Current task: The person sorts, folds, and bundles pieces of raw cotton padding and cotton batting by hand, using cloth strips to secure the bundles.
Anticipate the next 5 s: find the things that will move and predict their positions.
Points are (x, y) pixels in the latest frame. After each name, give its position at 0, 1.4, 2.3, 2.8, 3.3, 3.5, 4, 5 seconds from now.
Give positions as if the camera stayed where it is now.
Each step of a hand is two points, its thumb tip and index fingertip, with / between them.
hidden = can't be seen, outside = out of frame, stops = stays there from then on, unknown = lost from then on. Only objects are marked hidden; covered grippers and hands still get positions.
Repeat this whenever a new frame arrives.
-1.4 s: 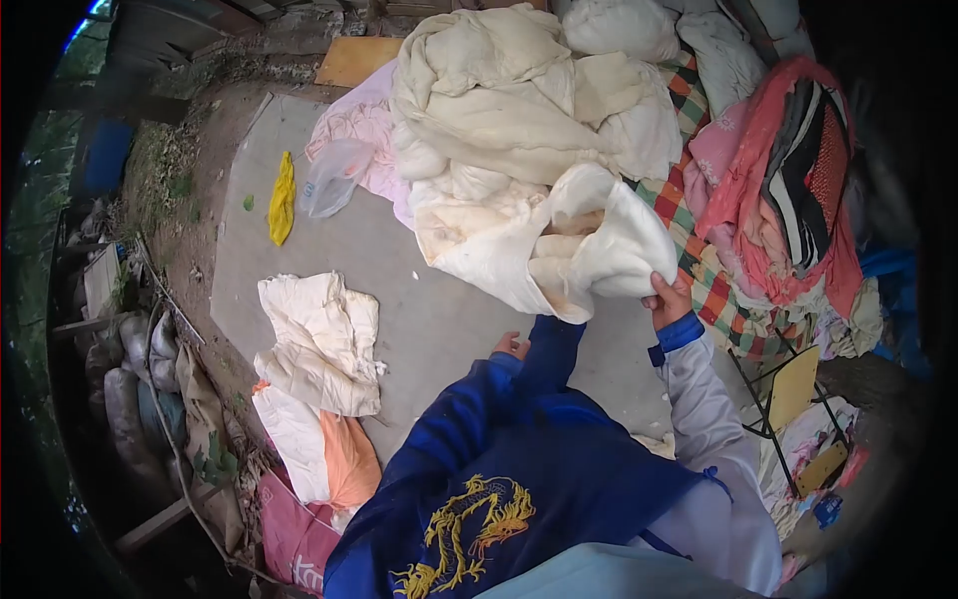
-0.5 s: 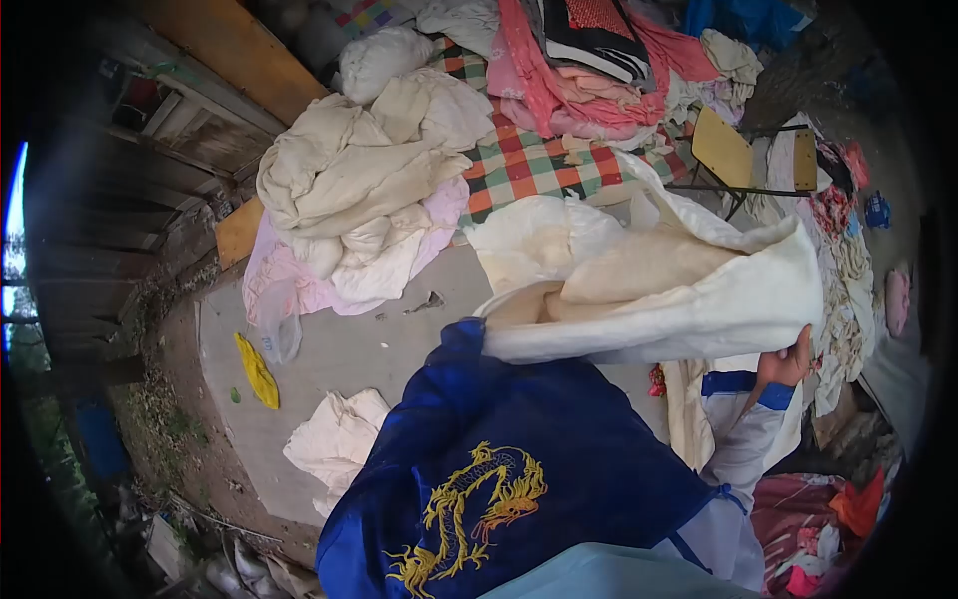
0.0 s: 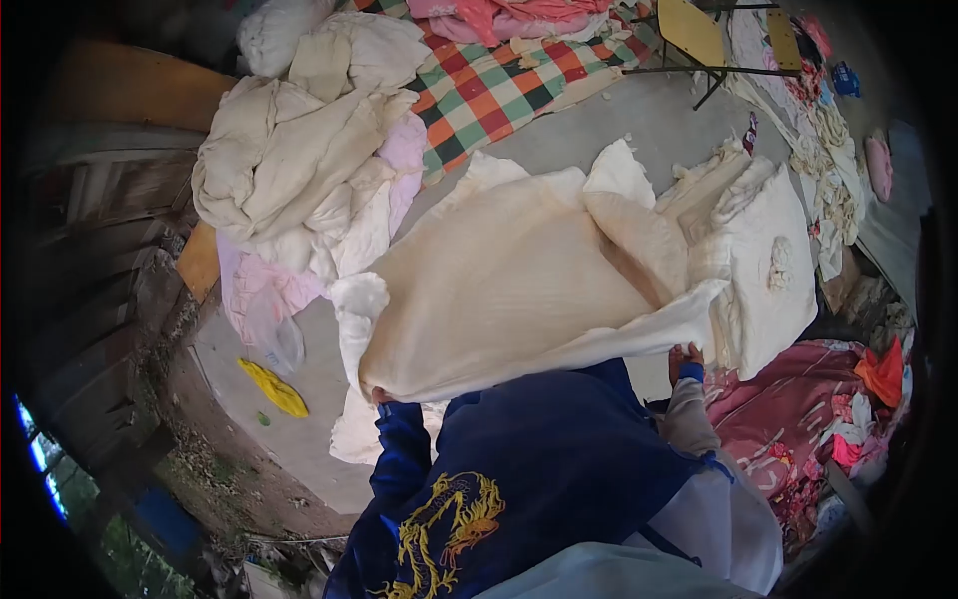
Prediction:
white cotton batting sheet: (516, 285) (576, 279) (737, 271) (600, 228) (573, 267) (568, 272) (596, 193) (646, 215)
right hand: (694, 341)/(687, 343) (637, 341)/(627, 336) (851, 320)/(849, 300) (771, 342)/(761, 327) (766, 351)/(759, 338) (774, 312)/(765, 302) (615, 255)/(605, 229) (672, 251)/(689, 240)

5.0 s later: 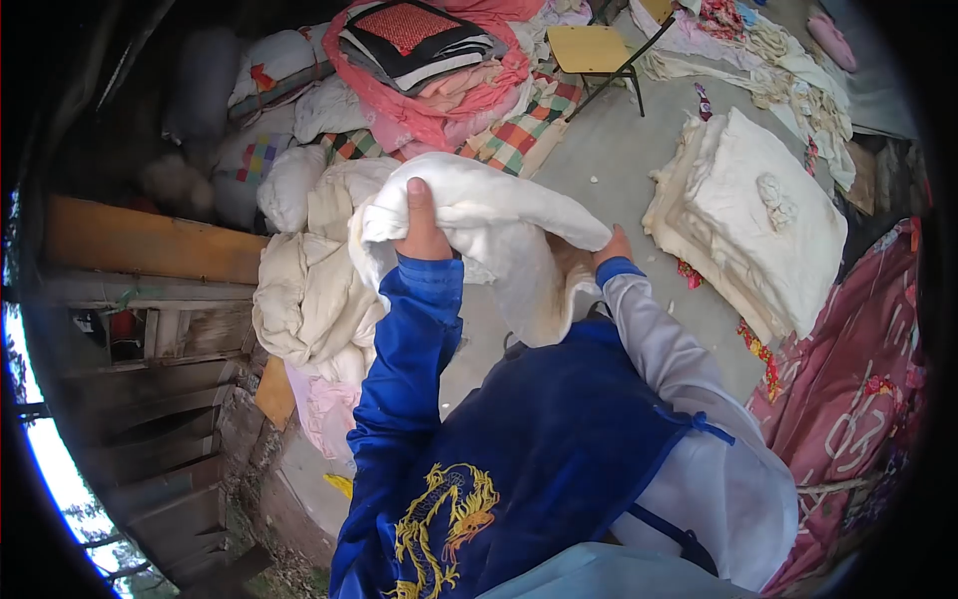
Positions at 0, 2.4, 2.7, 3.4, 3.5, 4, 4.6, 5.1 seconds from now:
white cotton batting sheet: (494, 225) hidden hidden (767, 302) (768, 291) (811, 239) (796, 219) (777, 213)

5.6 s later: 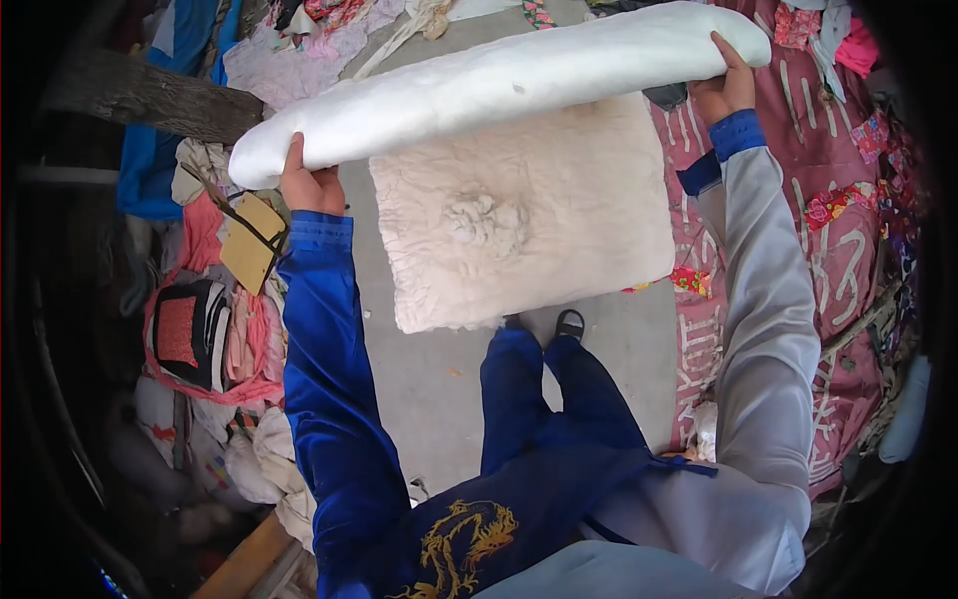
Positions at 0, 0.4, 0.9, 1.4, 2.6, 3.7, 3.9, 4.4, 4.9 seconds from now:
white cotton batting sheet: (501, 87) (549, 211) (553, 284) (524, 178) stops
floral cloth strip: (687, 280) (687, 280) (687, 280) (687, 280) (687, 280) (638, 329) (624, 355) (638, 368) (645, 458)
left hand: (299, 136)/(299, 127) (235, 356)/(248, 302) (276, 281)/(280, 257) (485, 253)/(455, 234) (543, 247)/(540, 220) (553, 241)/(549, 222) (561, 268)/(558, 249) (473, 494)/(463, 488) (549, 517)/(543, 509)
right hand: (712, 38)/(712, 31) (876, 210)/(860, 173) (829, 166)/(811, 142) (625, 227)/(625, 222) (655, 301)/(658, 298) (633, 352)/(631, 348) (615, 385)/(612, 380) (631, 402)/(627, 408) (627, 508)/(629, 504)

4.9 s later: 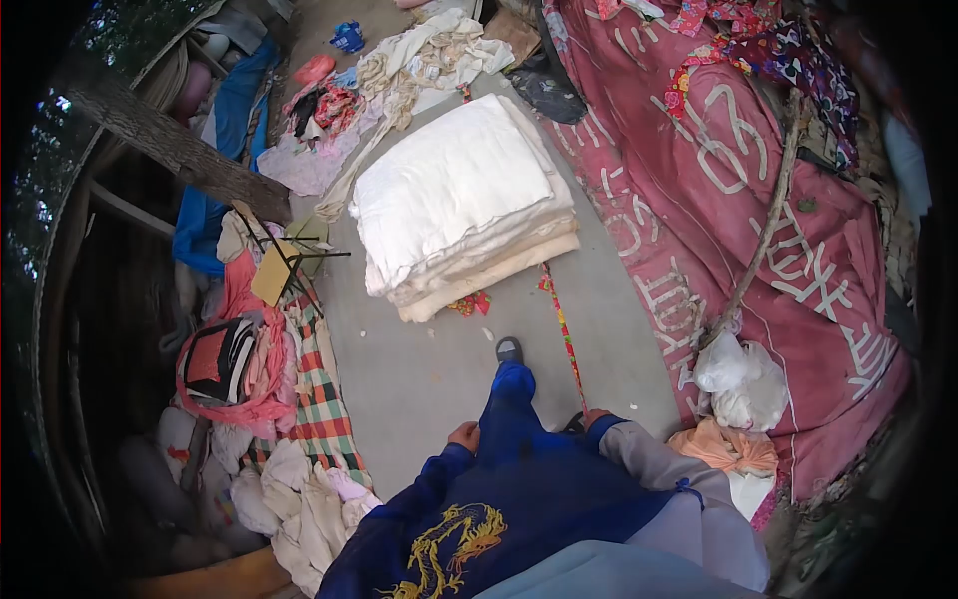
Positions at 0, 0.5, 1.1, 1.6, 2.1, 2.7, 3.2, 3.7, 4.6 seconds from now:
floral cloth strip: (566, 337) (573, 299) (444, 95) (500, 22) (501, 25) (492, 114) (472, 107) (501, 136) (473, 132)
left hand: (479, 428)/(475, 423) (600, 349)/(604, 344) (406, 96)/(426, 98) (455, 33)/(467, 42) (500, 58)/(483, 56) (528, 186)/(522, 198) (530, 214)/(529, 224) (533, 193)/(534, 201) (476, 129)/(476, 131)
right hand: (583, 424)/(589, 425) (628, 375)/(637, 384) (600, 140)/(596, 143) (562, 81)/(557, 87) (492, 41)/(488, 45) (428, 53)/(423, 58) (418, 67)/(425, 67) (481, 131)/(480, 129) (482, 130)/(487, 130)

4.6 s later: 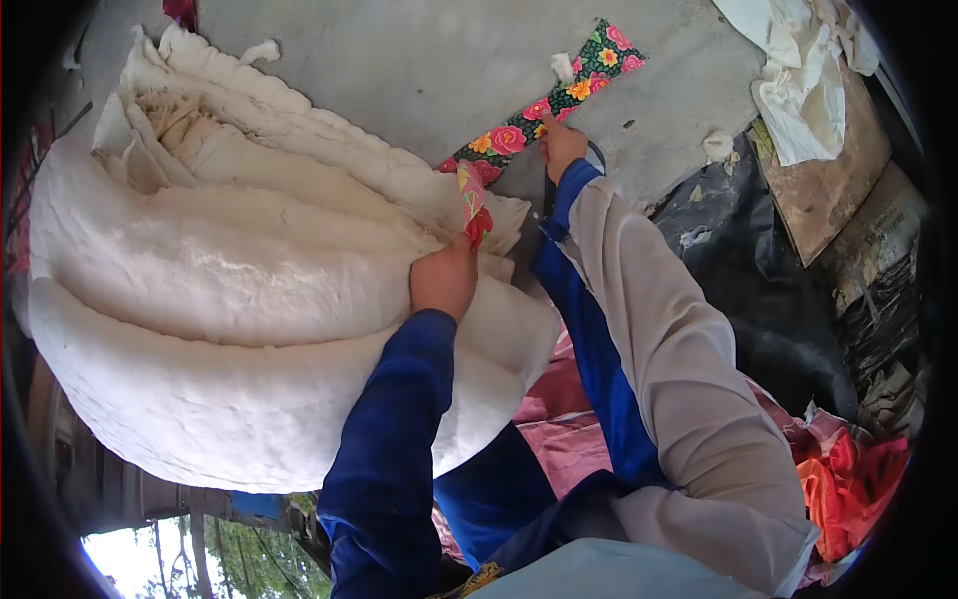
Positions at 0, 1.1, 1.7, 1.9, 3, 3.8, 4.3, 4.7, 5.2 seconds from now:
floral cloth strip: (501, 142) (654, 147) (267, 87) (139, 362) (412, 344) (415, 294) (426, 300) (394, 395) (387, 438)
left hand: (471, 253)/(460, 256) (428, 471)/(426, 459) (461, 459)/(451, 467) (480, 403)/(472, 397) (488, 450)/(495, 414) (440, 356)/(436, 348) (442, 382)/(442, 359) (395, 482)/(386, 481) (445, 519)/(451, 530)
right hand: (543, 119)/(548, 127) (745, 49)/(743, 70) (38, 202)/(223, 293) outside (457, 350)/(437, 354) (454, 350)/(452, 356) (477, 323)/(474, 335) (479, 328)/(479, 332) (501, 336)/(477, 345)

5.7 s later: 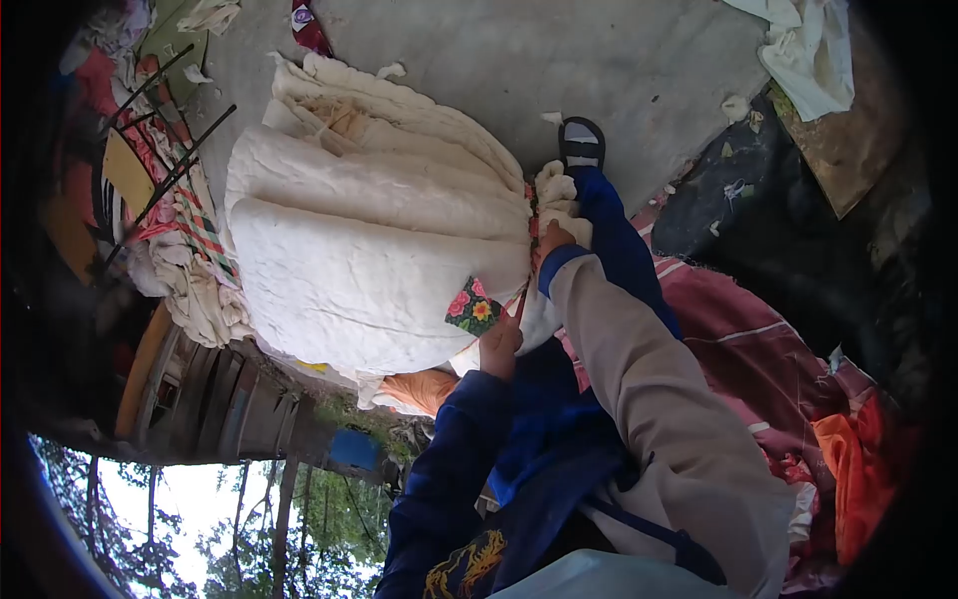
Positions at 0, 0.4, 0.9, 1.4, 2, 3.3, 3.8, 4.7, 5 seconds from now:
floral cloth strip: (494, 302) (486, 316) (447, 296) (437, 202) (559, 173) (545, 134) (534, 143) stops
left hand: (510, 317)/(515, 341) (489, 352)/(492, 375) (409, 330)/(410, 347) (411, 161)/(402, 192) (618, 135)/(597, 122) (519, 213)/(513, 217) (517, 209)/(513, 211) (518, 214)/(508, 222) (516, 218)/(508, 222)
right hand: (547, 227)/(539, 233) (535, 226)/(545, 219) (542, 179)/(548, 178) (535, 174)/(527, 185) (525, 190)/(515, 205) (518, 213)/(513, 202) (518, 220)/(524, 216) (528, 219)/(525, 221) (525, 227)/(517, 220)

